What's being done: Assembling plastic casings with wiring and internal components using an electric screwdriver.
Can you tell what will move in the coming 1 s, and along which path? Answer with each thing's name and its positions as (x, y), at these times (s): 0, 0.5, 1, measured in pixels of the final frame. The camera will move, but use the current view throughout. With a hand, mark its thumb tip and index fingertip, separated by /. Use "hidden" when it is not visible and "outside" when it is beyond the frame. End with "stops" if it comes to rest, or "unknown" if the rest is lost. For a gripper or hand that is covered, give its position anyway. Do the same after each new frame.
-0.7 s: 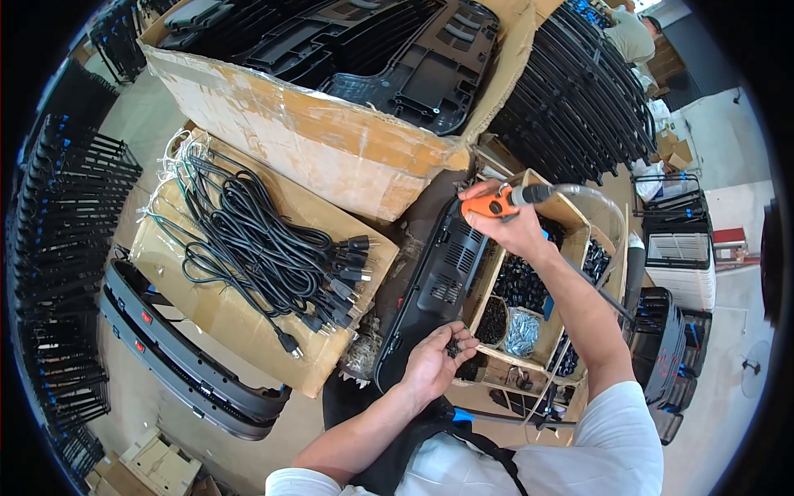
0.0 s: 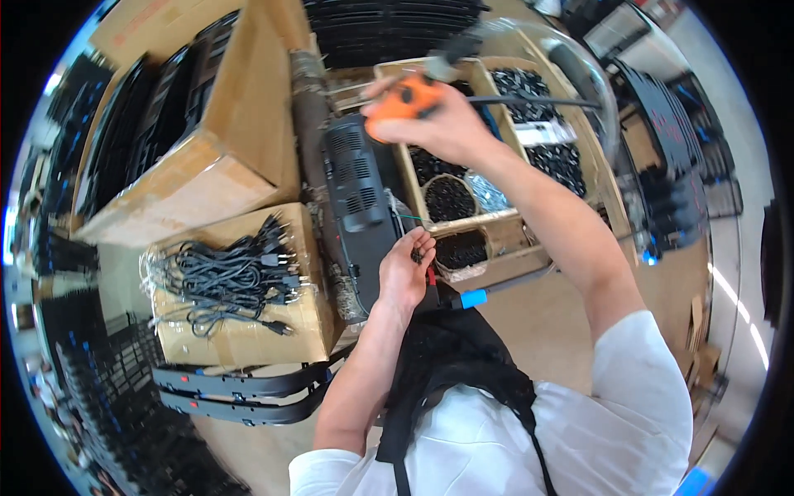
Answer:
orange electric screwdriver: (409, 97) (618, 313) (513, 248)
left hand: (414, 234)/(421, 233) (485, 277)/(470, 280) (483, 281)/(468, 294)
right hand: (382, 136)/(377, 104) (610, 309)/(612, 299) (513, 272)/(507, 276)

